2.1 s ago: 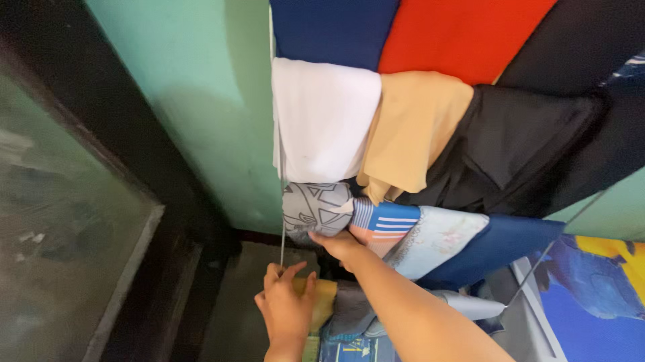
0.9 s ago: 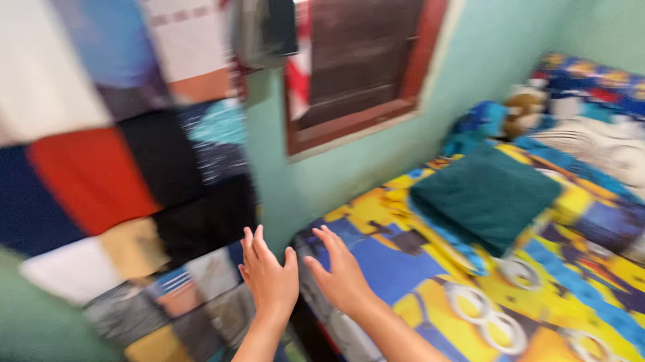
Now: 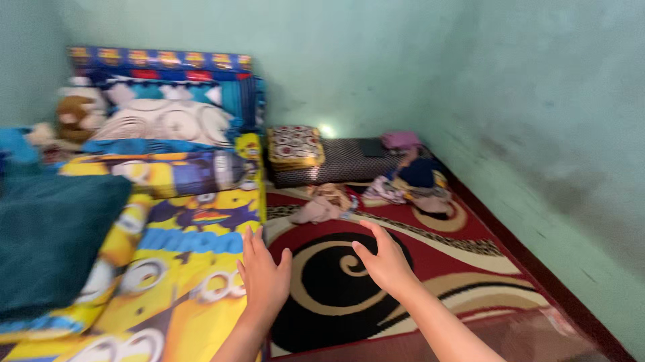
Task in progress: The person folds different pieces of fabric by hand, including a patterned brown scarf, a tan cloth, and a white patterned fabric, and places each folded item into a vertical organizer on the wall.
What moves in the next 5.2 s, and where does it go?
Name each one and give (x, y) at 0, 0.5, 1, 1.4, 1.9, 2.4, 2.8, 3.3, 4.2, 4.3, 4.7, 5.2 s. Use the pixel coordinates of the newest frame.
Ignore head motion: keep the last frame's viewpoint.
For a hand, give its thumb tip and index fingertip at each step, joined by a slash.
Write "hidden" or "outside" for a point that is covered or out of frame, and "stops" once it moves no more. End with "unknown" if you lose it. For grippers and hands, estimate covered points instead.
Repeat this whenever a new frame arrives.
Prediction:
brown monogram patterned scarf: (331, 195) (331, 195) (331, 195) (331, 195) (331, 195) (328, 206) (331, 199) (345, 153) (356, 113) (358, 113) (353, 115) (371, 103)
left hand: (287, 251)/(257, 228) (337, 207)/(322, 188) (353, 170)/(342, 161) (352, 165)/(343, 158) (345, 179)/(336, 168) (333, 218)/(325, 209) (331, 213)/(329, 202) (340, 139)/(339, 133) (330, 96)/(326, 95) (329, 90)/(324, 88) (308, 80)/(302, 79) (374, 73)/(369, 66)
right hand: (355, 244)/(364, 222) (405, 201)/(409, 187) (402, 168)/(400, 167) (385, 161)/(386, 158) (361, 190)/(363, 187) (340, 225)/(345, 213) (334, 207)/(335, 207) (351, 146)/(350, 141) (387, 88)/(391, 89) (394, 87)/(398, 86) (411, 83)/(411, 85) (377, 63)/(375, 64)

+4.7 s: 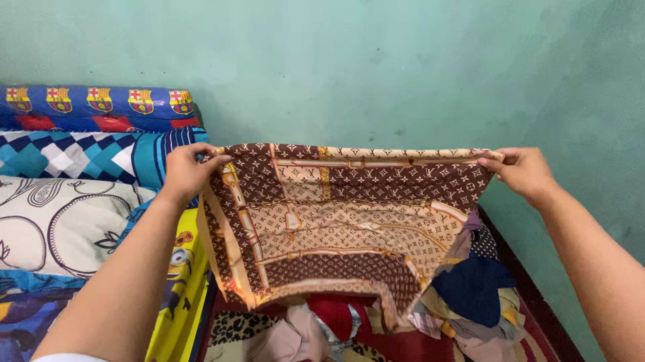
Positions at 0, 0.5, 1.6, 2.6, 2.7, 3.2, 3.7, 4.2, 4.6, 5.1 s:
brown monogram patterned scarf: (338, 226) (370, 225) (307, 222) (358, 267) (364, 267) (345, 266) (357, 244) (380, 262) (369, 262) (353, 261)
left hand: (227, 159)/(217, 155) (378, 167)/(370, 138) (208, 112)/(202, 107) (359, 185)/(352, 165) (367, 187)/(357, 172) (366, 187)/(364, 182) (291, 285)/(286, 291) (246, 233)/(241, 230) (236, 205)/(223, 214) (210, 206)/(214, 214)
right hand: (483, 160)/(484, 160) (390, 136)/(386, 134) (394, 242)/(395, 238) (364, 185)/(369, 170) (369, 179)/(384, 161) (379, 181)/(371, 171) (463, 128)/(459, 122) (529, 173)/(530, 172) (527, 180)/(530, 187) (505, 187)/(508, 174)

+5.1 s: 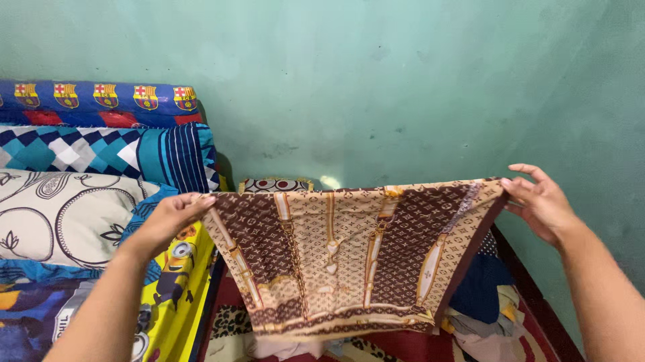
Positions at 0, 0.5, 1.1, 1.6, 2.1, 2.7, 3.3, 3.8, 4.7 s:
brown monogram patterned scarf: (353, 256) (335, 255) (307, 249) (270, 269) (207, 268) (117, 360) outside hidden hidden
left hand: (210, 202)/(214, 210) (226, 181)/(235, 179) (305, 155)/(308, 163) (259, 190)/(247, 176) (76, 262)/(63, 256) outside unknown
right hand: (506, 181)/(509, 169) (442, 176)/(432, 166) (325, 152)/(314, 147) (257, 157)/(259, 153) (250, 154)/(253, 154) (164, 230)/(129, 222) outside unknown

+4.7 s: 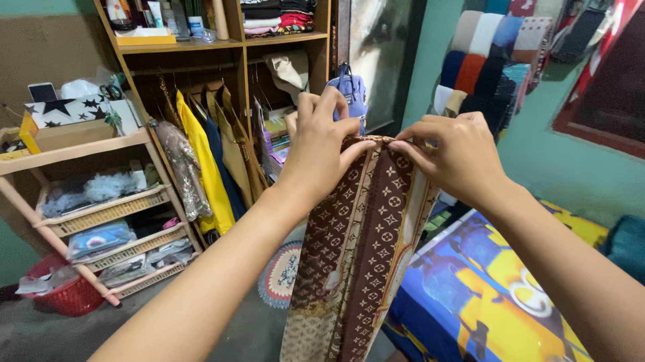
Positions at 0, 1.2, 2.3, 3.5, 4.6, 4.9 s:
brown monogram patterned scarf: (353, 251) (350, 89) (403, 58) (462, 29) (446, 89) (448, 99)
left hand: (372, 147)/(354, 136) (365, 36)/(377, 40) (408, 8)/(408, 7) (431, 70)/(431, 62) (400, 106)/(399, 113) (396, 125)/(398, 127)
right hand: (393, 150)/(402, 144) (364, 54)/(359, 44) (415, 16)/(424, 14) outside (522, 50)/(527, 50) (516, 63)/(528, 54)

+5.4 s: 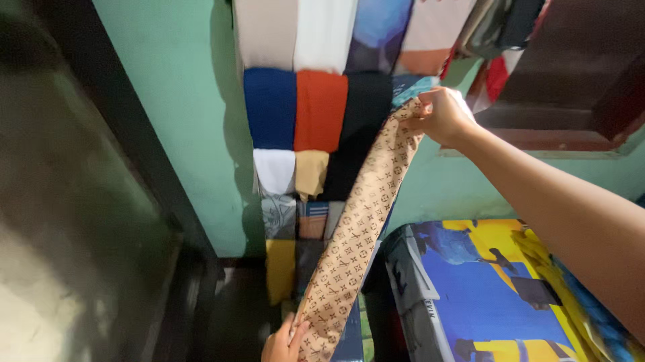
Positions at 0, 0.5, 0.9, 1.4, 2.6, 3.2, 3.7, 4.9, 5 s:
brown monogram patterned scarf: (358, 226) (335, 221) (313, 202) (302, 210) (315, 212) (299, 213) (310, 211) (301, 221) hidden
left hand: (304, 321)/(294, 313) (313, 304)/(309, 301) (315, 237)/(311, 231) (302, 230)/(301, 228) (302, 244)/(295, 237) (306, 246)/(303, 244) (304, 196)/(298, 194) (357, 274)/(356, 243) (376, 289)/(379, 258)
right hand: (403, 127)/(417, 115) (365, 147)/(367, 139) (322, 172)/(326, 157) (306, 179)/(305, 171) (301, 218)/(300, 222) (303, 199)/(306, 201) (313, 194)/(322, 202) (379, 280)/(388, 259) (413, 308)/(424, 287)

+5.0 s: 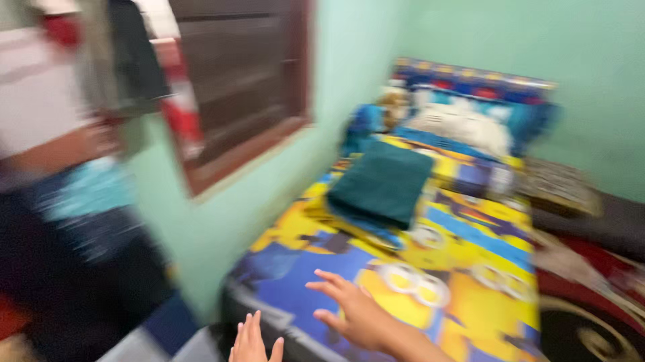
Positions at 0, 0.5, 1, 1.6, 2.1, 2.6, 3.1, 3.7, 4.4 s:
pinkish tan cloth: (564, 269) (564, 269) (564, 269) (564, 269) (564, 269) (564, 269) (532, 262) (529, 279) (624, 172)
left hand: (281, 341)/(257, 309) (547, 357)/(522, 315) outside outside (615, 226)/(606, 215) (575, 228)/(563, 214) (536, 267)/(526, 260) (523, 273)/(520, 272) (620, 169)/(613, 166)
right hand: (320, 318)/(312, 288) outside outside outside outside (598, 251)/(593, 251) (546, 267)/(539, 262) (528, 270)/(523, 269) (644, 153)/(642, 155)

